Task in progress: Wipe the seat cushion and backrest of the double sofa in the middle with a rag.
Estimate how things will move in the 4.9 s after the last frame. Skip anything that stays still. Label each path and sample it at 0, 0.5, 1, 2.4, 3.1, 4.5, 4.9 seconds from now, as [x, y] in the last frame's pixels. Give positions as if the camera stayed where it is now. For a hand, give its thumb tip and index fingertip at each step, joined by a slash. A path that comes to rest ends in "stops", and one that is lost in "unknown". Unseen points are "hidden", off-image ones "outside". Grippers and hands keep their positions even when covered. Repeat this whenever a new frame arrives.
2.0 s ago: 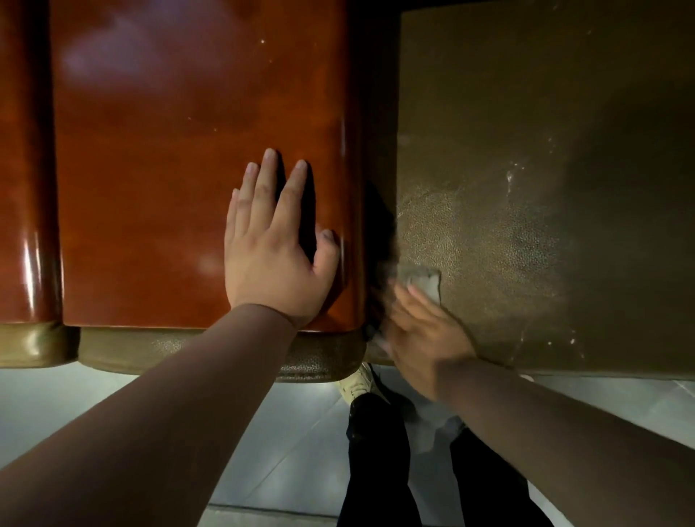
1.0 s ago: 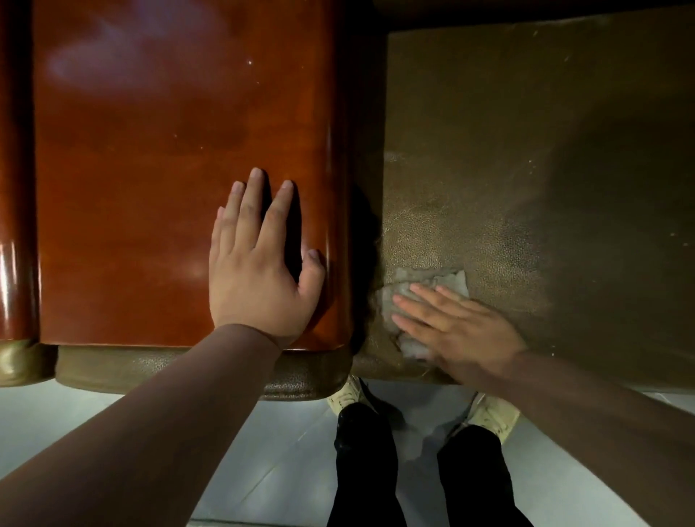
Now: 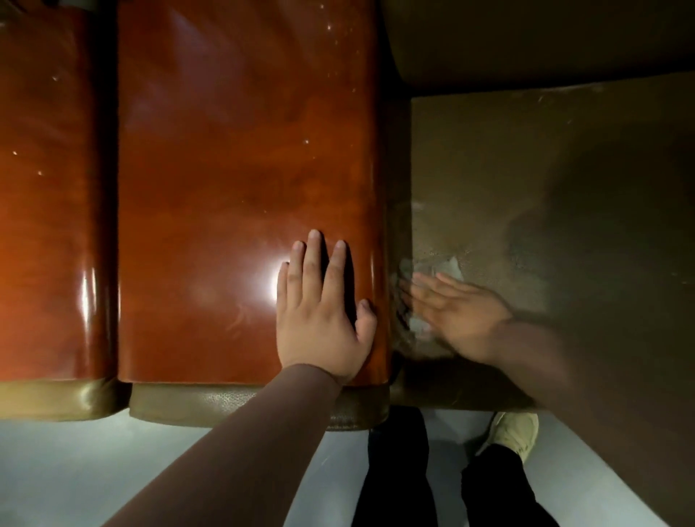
gray rag: [429, 291] [423, 253] [419, 213] [443, 153] [506, 158] [678, 116] [579, 106]
left hand: [359, 300]/[331, 243] [377, 158]/[365, 103] [368, 155]/[345, 94] [369, 159]/[344, 100] [368, 159]/[354, 102] [474, 160]/[451, 130] [472, 164]/[447, 133]
right hand: [424, 314]/[406, 282] [431, 282]/[406, 253] [425, 243]/[414, 221] [441, 171]/[436, 155] [471, 185]/[478, 159] [633, 116]/[665, 102] [560, 119]/[551, 102]

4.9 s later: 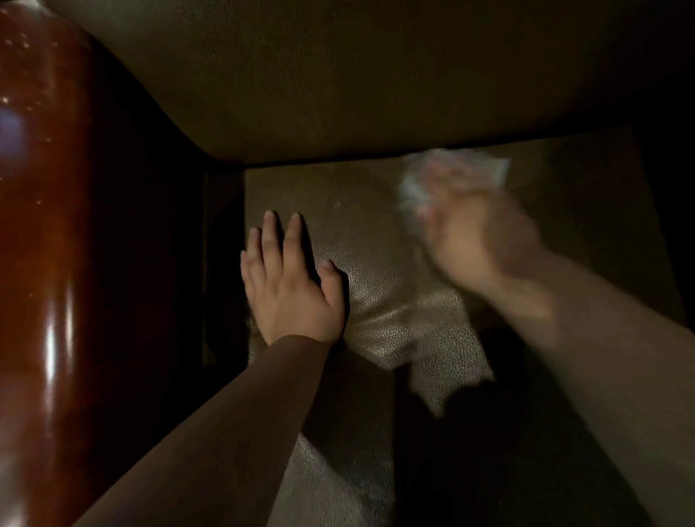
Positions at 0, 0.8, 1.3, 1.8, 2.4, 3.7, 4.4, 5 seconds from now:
gray rag: [451, 183] [404, 204] [516, 236] [593, 177] [575, 189] [627, 350] [667, 434] outside
left hand: [321, 261]/[288, 217] [323, 266]/[286, 219] [325, 258]/[292, 213] [426, 254]/[395, 203] [424, 257]/[391, 206] [442, 318]/[419, 251] [443, 405]/[429, 325] [427, 454]/[420, 381]
right hand: [425, 202]/[419, 173] [390, 232]/[387, 203] [499, 273]/[488, 226] [538, 203]/[530, 178] [531, 214]/[527, 179] [577, 378]/[598, 326] [626, 463]/[627, 411] outside/[682, 488]

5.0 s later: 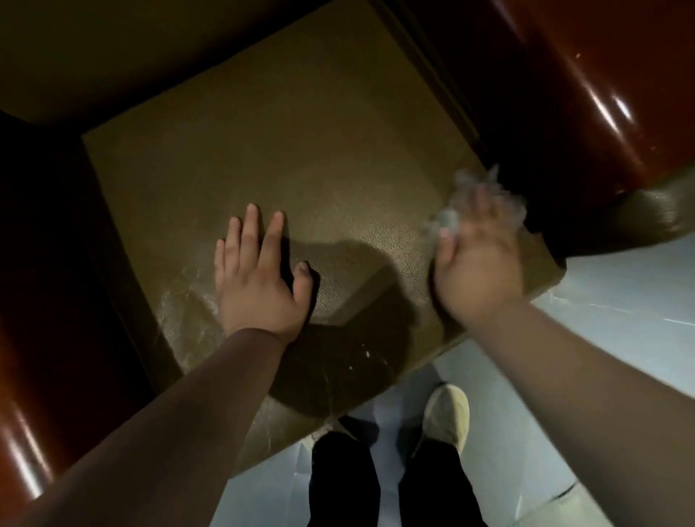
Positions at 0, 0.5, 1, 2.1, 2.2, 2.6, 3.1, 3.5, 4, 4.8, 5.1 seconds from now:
gray rag: [479, 206] [447, 257] [426, 305] [313, 376] [373, 298] [297, 365] [218, 312] [193, 363] [194, 413] hidden hidden
left hand: [296, 259]/[270, 212] [293, 275]/[264, 230] [277, 323]/[249, 279] [248, 399]/[217, 355] [247, 399]/[216, 355] [197, 481]/[195, 429] outside outside [10, 486]/outside unknown
right hand: [444, 230]/[460, 193] [425, 298]/[422, 255] [401, 343]/[401, 298] [344, 391]/[311, 372] [372, 320]/[358, 277] [324, 377]/[272, 355] [217, 353]/[197, 310] [228, 374]/[167, 361] [220, 420]/[172, 419] unknown

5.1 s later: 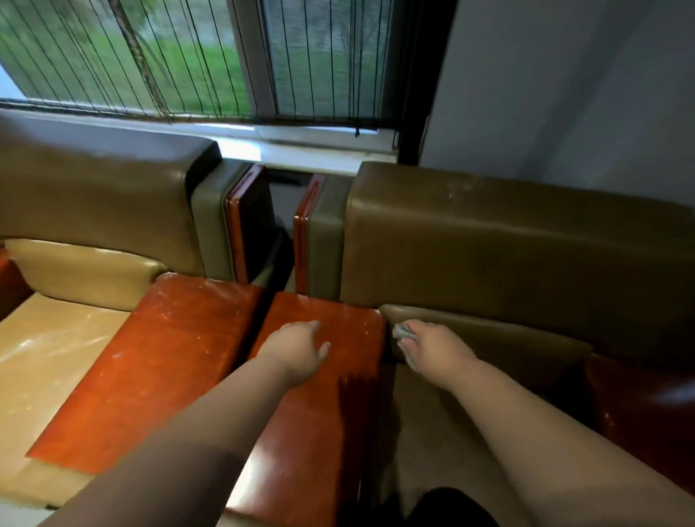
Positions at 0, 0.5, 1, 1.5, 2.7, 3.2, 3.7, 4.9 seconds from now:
gray rag: [404, 332] [404, 185] [399, 179] [401, 183] [434, 187] [448, 179] [447, 190] [543, 202]
left hand: [329, 338]/[319, 317] [370, 198]/[363, 189] [377, 179]/[369, 172] [375, 184]/[365, 170] [384, 185]/[372, 172] [410, 183]/[401, 174] stops
right hand: [402, 334]/[402, 330] [407, 190]/[405, 174] [387, 191]/[387, 172] [396, 193]/[386, 183] [423, 195]/[418, 181] [427, 184]/[431, 171] [436, 197]/[430, 186] [524, 200]/[530, 190]

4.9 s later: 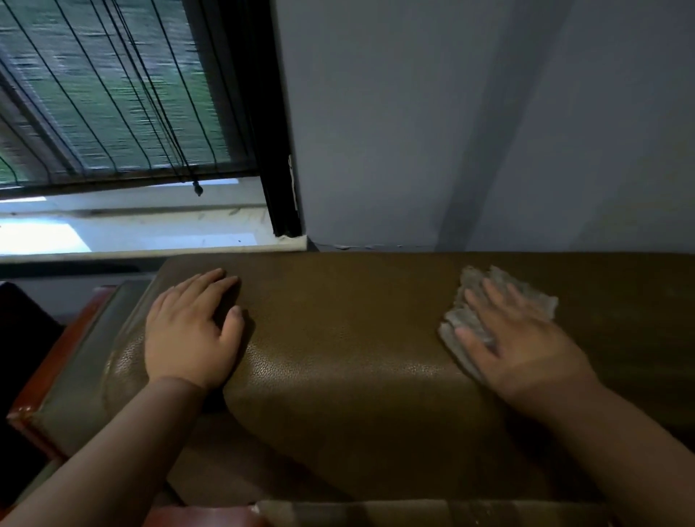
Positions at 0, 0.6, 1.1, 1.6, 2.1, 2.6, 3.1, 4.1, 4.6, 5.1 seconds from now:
gray rag: [495, 315] [572, 342] [587, 337] [573, 335] [587, 326] [617, 302] [675, 309] outside outside outside
left hand: [237, 306]/[232, 281] [380, 320]/[352, 284] [460, 315]/[424, 278] [502, 313]/[473, 273] [513, 310]/[478, 269] [593, 308]/[558, 265] [587, 307]/[555, 266] [611, 371]/[605, 320] outside outside
right hand: [457, 321]/[465, 282] [533, 360]/[512, 320] [550, 349]/[541, 309] [552, 352]/[539, 309] [572, 336]/[558, 296] [604, 315]/[596, 276] [661, 318]/[651, 281] outside outside outside

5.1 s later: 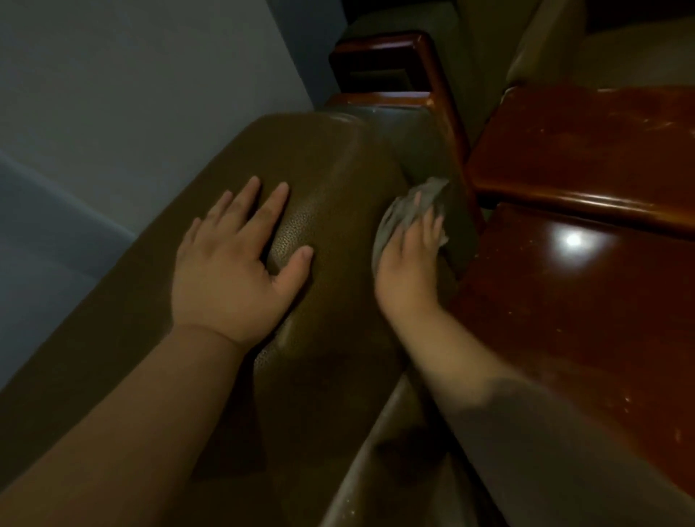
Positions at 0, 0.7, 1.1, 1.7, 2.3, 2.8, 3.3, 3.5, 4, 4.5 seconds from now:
gray rag: [410, 219] [406, 300] [401, 319] [404, 261] [256, 376] [243, 449] [285, 423] [357, 392] [260, 499] outside
left hand: [304, 243]/[280, 183] [314, 263]/[305, 200] [316, 266]/[308, 202] [255, 319]/[264, 243] [150, 454]/[148, 363] [149, 459]/[139, 376] [157, 455]/[139, 374] [158, 452]/[136, 374] [158, 459]/[132, 379] [154, 456]/[125, 379]
right hand: [398, 227]/[416, 197] [387, 309]/[410, 276] [379, 328]/[406, 290] [371, 255]/[413, 237] [220, 425]/[252, 339] [217, 490]/[231, 414] [268, 446]/[298, 381] [342, 408]/[363, 370] outside/[250, 467] outside

